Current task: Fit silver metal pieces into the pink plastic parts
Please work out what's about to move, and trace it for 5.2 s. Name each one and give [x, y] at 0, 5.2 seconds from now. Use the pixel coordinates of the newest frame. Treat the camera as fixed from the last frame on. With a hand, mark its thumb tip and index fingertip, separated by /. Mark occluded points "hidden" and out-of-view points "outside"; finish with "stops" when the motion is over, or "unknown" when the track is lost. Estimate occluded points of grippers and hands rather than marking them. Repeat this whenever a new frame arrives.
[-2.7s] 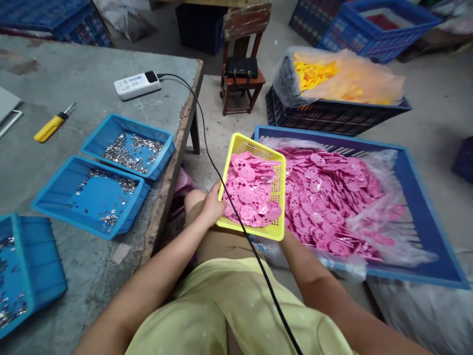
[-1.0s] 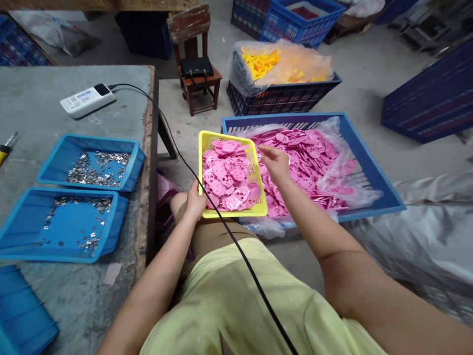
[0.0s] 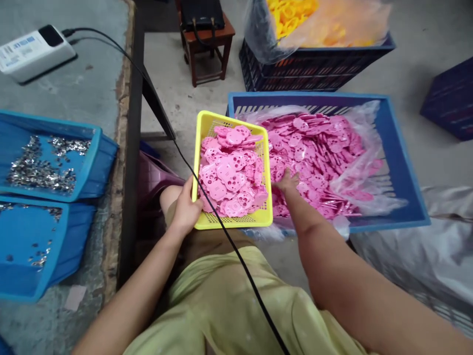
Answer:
right hand: [266, 184]/[287, 168] [302, 199]/[322, 197]

